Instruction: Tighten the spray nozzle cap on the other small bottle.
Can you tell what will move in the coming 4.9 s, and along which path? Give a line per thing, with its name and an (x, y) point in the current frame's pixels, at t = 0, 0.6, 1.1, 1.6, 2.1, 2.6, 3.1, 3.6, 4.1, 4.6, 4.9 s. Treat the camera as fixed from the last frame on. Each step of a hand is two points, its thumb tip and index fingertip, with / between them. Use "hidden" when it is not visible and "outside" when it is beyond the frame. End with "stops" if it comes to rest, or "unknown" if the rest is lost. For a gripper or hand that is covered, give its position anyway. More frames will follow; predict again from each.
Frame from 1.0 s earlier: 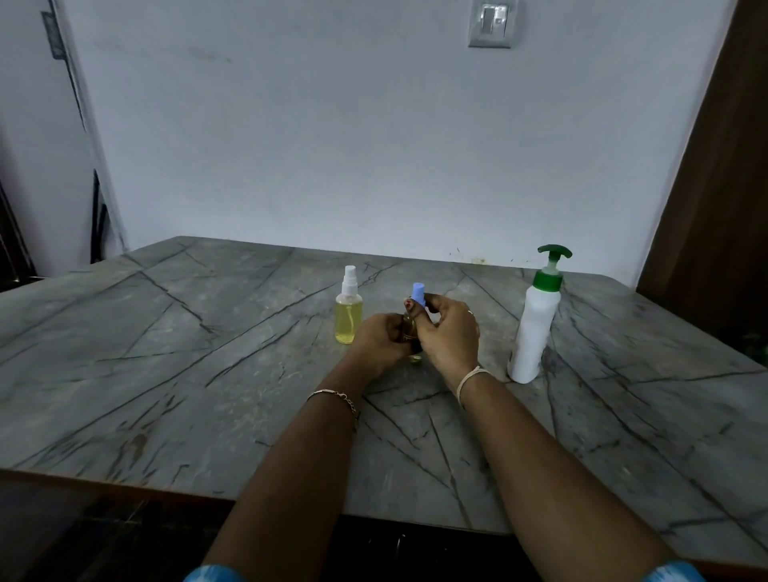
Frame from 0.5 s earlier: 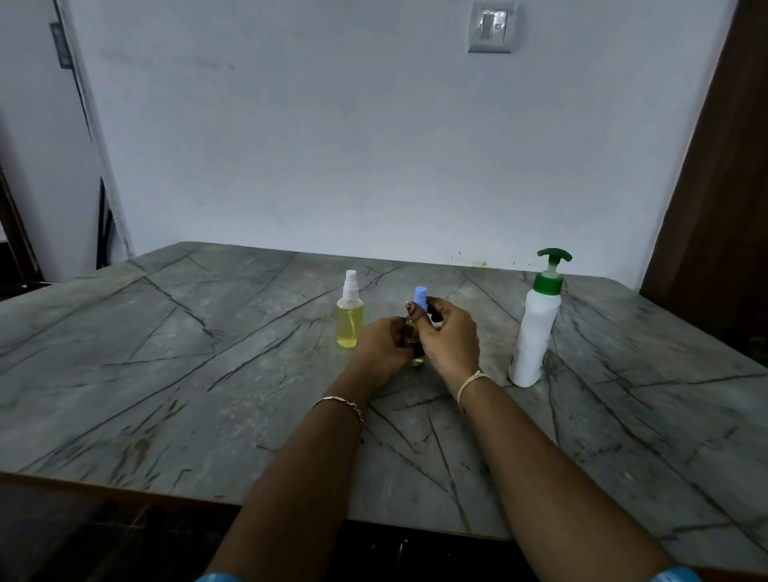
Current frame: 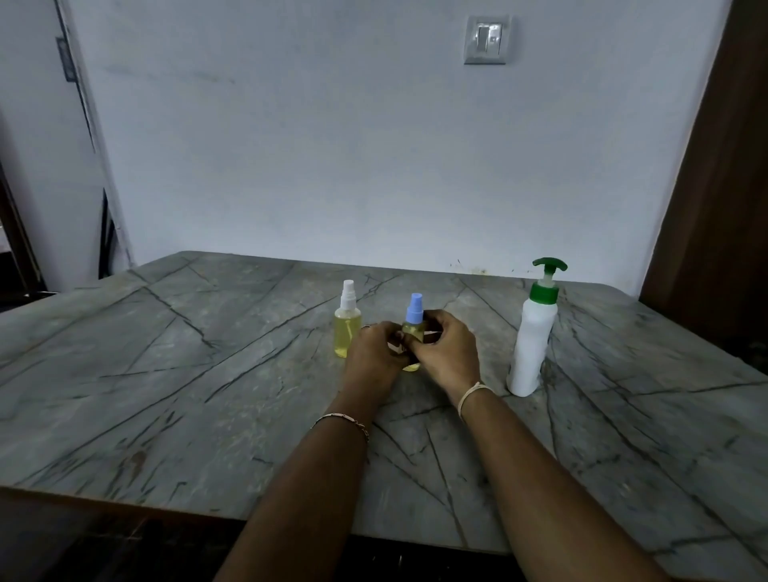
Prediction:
white Dettol bottle with green pump: (534, 335) (534, 335) (534, 335) (534, 335) (534, 335) (534, 335) (534, 335) (534, 335) (534, 335) (524, 328) (520, 324)
left hand: (415, 356)/(406, 335) (364, 316)/(347, 302) (363, 333)/(333, 315) (362, 331)/(334, 312) (362, 335)/(330, 314) (368, 330)/(338, 311) (415, 348)/(408, 340) (431, 363)/(426, 358) (432, 365)/(425, 358) (422, 359)/(419, 352) (422, 357)/(420, 350)
right hand: (398, 334)/(414, 316) (410, 334)/(425, 315) (406, 338)/(424, 317) (406, 341)/(423, 322) (405, 344)/(421, 324) (398, 346)/(424, 319) (414, 358)/(435, 332) (515, 333)/(529, 328) (509, 376)/(554, 323) (481, 365)/(527, 335) (470, 351)/(532, 333)

